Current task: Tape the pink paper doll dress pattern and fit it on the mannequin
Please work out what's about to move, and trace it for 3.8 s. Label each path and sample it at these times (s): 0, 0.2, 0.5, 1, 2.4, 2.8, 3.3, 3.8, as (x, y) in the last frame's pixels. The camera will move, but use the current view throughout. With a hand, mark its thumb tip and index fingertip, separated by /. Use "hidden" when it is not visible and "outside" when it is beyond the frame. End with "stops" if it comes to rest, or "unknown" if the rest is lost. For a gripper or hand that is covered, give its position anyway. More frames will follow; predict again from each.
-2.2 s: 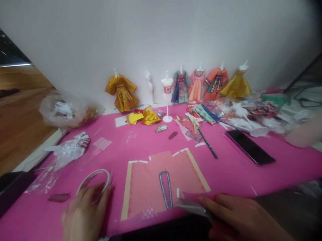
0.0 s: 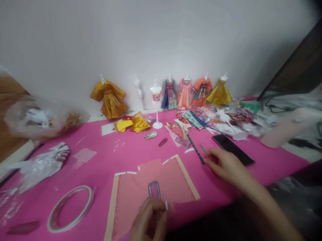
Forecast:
small white tape piece: hidden (168, 203) (166, 201) (164, 165) (160, 164) stops
right hand: (205, 161)/(204, 162) (174, 184)/(177, 189) (166, 193)/(168, 194) (166, 160)/(167, 165) (158, 160)/(161, 160) stops

